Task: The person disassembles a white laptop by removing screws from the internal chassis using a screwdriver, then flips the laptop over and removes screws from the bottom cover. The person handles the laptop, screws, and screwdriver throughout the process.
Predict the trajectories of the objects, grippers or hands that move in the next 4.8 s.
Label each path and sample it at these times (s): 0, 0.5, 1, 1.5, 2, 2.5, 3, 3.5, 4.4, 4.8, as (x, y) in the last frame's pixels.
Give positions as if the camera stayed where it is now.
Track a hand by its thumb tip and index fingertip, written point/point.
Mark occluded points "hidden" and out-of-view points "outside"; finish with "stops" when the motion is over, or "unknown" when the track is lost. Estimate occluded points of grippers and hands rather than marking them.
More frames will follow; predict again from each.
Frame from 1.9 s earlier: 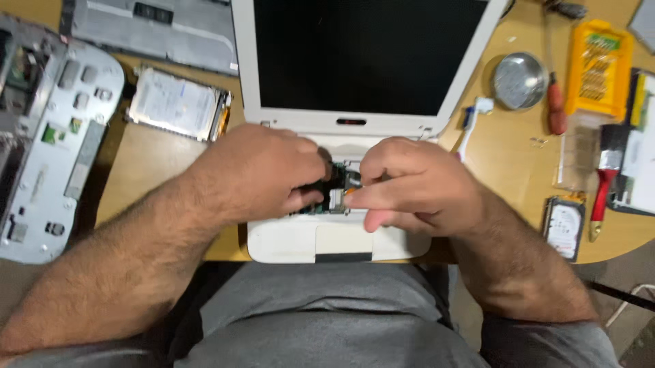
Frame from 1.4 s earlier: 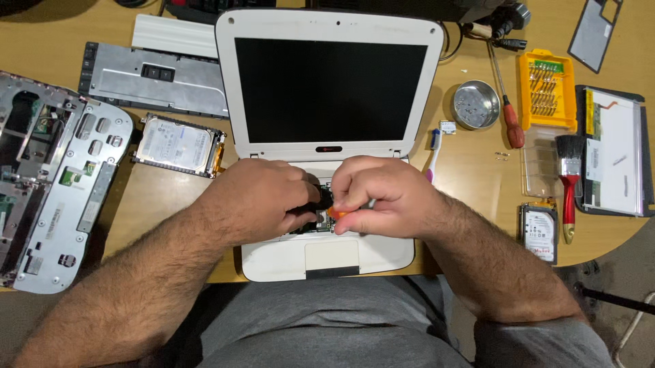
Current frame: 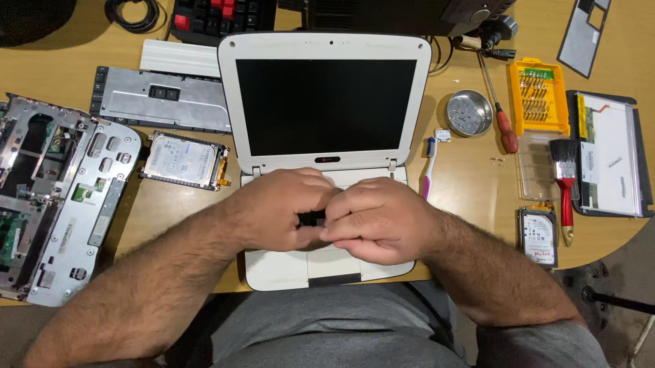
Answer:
small orange and red screwdriver: hidden hidden hidden hidden hidden hidden (336, 213) (317, 186) (296, 175) (304, 176)
left hand: (336, 239)/(328, 228) (339, 236)/(328, 226) (333, 233)/(322, 228) (332, 238)/(315, 231) (336, 233)/(320, 227) (346, 232)/(329, 217) (340, 221)/(324, 209) (328, 198)/(321, 190) (317, 182)/(310, 173) (335, 200)/(317, 186)
right hand: (337, 239)/(325, 242) (335, 243)/(327, 243) (341, 230)/(324, 241) (339, 235)/(323, 240) (342, 229)/(323, 235) (335, 231)/(329, 227) (344, 230)/(336, 204) (348, 206)/(342, 207) (333, 196)/(333, 196) (337, 197)/(341, 193)

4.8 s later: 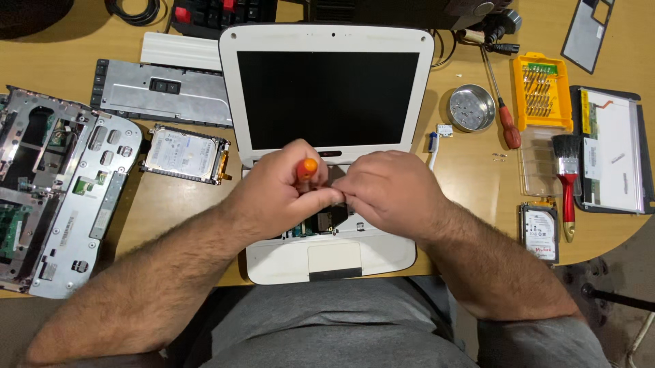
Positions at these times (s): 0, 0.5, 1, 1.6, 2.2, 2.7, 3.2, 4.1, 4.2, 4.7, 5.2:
small orange and red screwdriver: (306, 171) (299, 167) (291, 169) (311, 200) (316, 214) (319, 219) (319, 230) (322, 240) (317, 236) (312, 227) (308, 220)
left hand: (336, 194)/(318, 181) (334, 193)/(315, 180) (326, 184)/(309, 180) (306, 206)/(311, 202) (304, 220)/(313, 213) (304, 223)/(314, 217) (305, 233)/(315, 226) (302, 244)/(320, 235) (302, 240)/(314, 235) (301, 234)/(310, 229) (300, 226)/(311, 226)
right hand: (338, 192)/(343, 188) (341, 187)/(339, 182) (336, 197)/(338, 189) (341, 213)/(348, 207) (336, 217)/(342, 212) (337, 220)/(339, 213) (343, 221)/(343, 209) (345, 226)/(344, 219) (338, 231)/(344, 224) (336, 231)/(333, 223) (341, 215)/(332, 214)

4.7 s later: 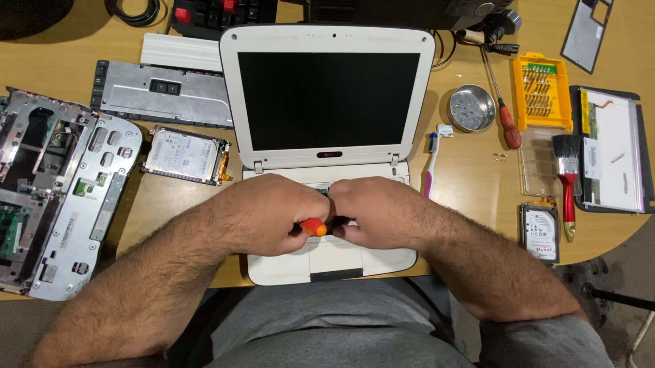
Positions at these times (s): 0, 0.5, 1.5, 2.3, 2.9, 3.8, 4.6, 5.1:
small orange and red screwdriver: (313, 227) (309, 220) (291, 199) (295, 206) (294, 203) (294, 202) (298, 191) (292, 188)
small wireless card with white label: (324, 225) (324, 225) (324, 225) (322, 226) (323, 225) (331, 209) (323, 207) (322, 214)
left hand: (302, 234)/(311, 229) (301, 226)/(312, 226) (283, 211)/(285, 211) (284, 218)/(287, 218) (284, 216)/(287, 215) (289, 217)/(292, 215) (311, 211)/(303, 208) (312, 212)/(298, 207)
right hand: (336, 231)/(334, 223) (342, 215)/(333, 214) (341, 218)/(338, 212) (336, 219)/(330, 220) (330, 235)/(328, 220) (338, 215)/(340, 212) (333, 214)/(335, 198) (329, 213)/(325, 211)

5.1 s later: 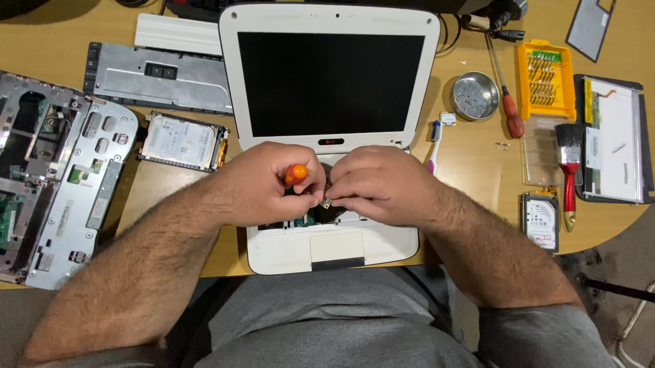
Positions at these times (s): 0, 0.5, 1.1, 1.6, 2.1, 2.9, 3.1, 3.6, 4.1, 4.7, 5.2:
small orange and red screwdriver: (296, 175) (283, 163) (301, 179) (308, 185) (311, 189) (294, 171) (302, 179) (301, 180) (310, 182) (321, 194) (361, 174)
small wireless card with white label: (326, 200) hidden hidden (456, 170) stops
left hand: (316, 199)/(302, 194) (326, 194)/(295, 188) (328, 199)/(307, 193) (330, 204)/(314, 199) (356, 220)/(323, 209) (335, 183)/(304, 187) (338, 190)/(310, 194) (335, 191)/(308, 192) (326, 192)/(315, 191) (313, 200)/(320, 179) (265, 166)/(257, 106)
right hand: (332, 200)/(328, 198) (353, 194)/(354, 188) (463, 172)/(457, 170) (463, 176)/(460, 166) (356, 222)/(354, 218) (475, 178)/(472, 178) (465, 178)/(464, 177) (470, 173)/(470, 171) (484, 182)/(482, 179) (324, 217)/(321, 165) (368, 183)/(369, 160)

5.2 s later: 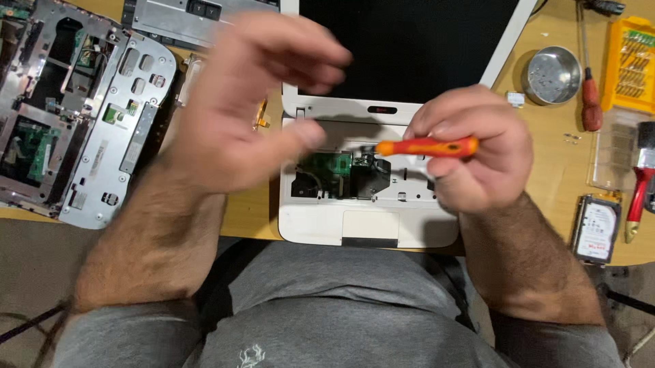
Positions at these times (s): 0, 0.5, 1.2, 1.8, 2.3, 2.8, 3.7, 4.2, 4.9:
small orange and red screwdriver: (425, 148) (352, 194) (436, 180) (392, 196) (395, 200) (383, 200) (378, 196) (388, 201) (388, 202)
left hand: (322, 125)/(323, 49) (282, 192)/(289, 173) (288, 188)/(280, 175) (286, 190)/(279, 176) (284, 195)/(279, 176) (285, 193)/(280, 175) (286, 193)/(280, 176) (284, 192)/(276, 176) (290, 194)/(282, 169)
right hand: (431, 160)/(437, 133) (364, 214)/(352, 188) (443, 204)/(455, 179) (394, 219)/(403, 196) (391, 232)/(410, 201) (396, 226)/(395, 207) (403, 214)/(393, 200) (410, 231)/(392, 219) (412, 236)/(396, 223)

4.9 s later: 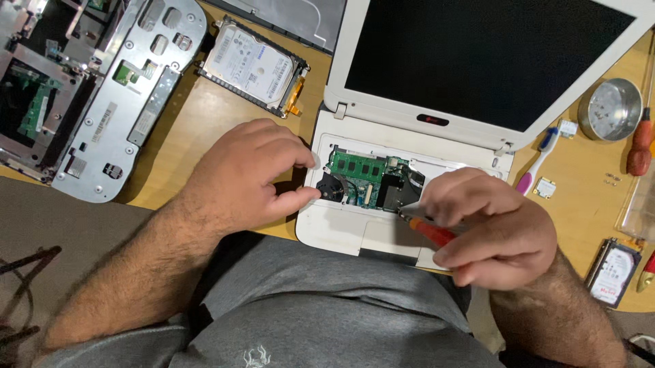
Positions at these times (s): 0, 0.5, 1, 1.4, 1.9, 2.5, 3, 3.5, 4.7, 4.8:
small orange and red screwdriver: (432, 233) (428, 230) (441, 234) (437, 231) (443, 252) (424, 224) (432, 235) (437, 234) (423, 224) hidden
left hand: (316, 197)/(311, 168) (362, 234)/(373, 199) (414, 239)/(428, 225) (433, 239)/(416, 223) (422, 252)/(414, 231) (406, 238)/(431, 228) (429, 244)/(407, 225) (395, 167)/(408, 167) (392, 193)/(381, 182) (383, 191)/(373, 187)
right hand: (455, 275)/(439, 258) (459, 243)/(433, 254) (468, 254)/(432, 258) (426, 255)/(432, 239) (469, 244)/(434, 240) (462, 245)/(437, 249) (424, 271)/(426, 246) (437, 256)/(427, 258) (436, 239)/(427, 241) (456, 232)/(429, 229)

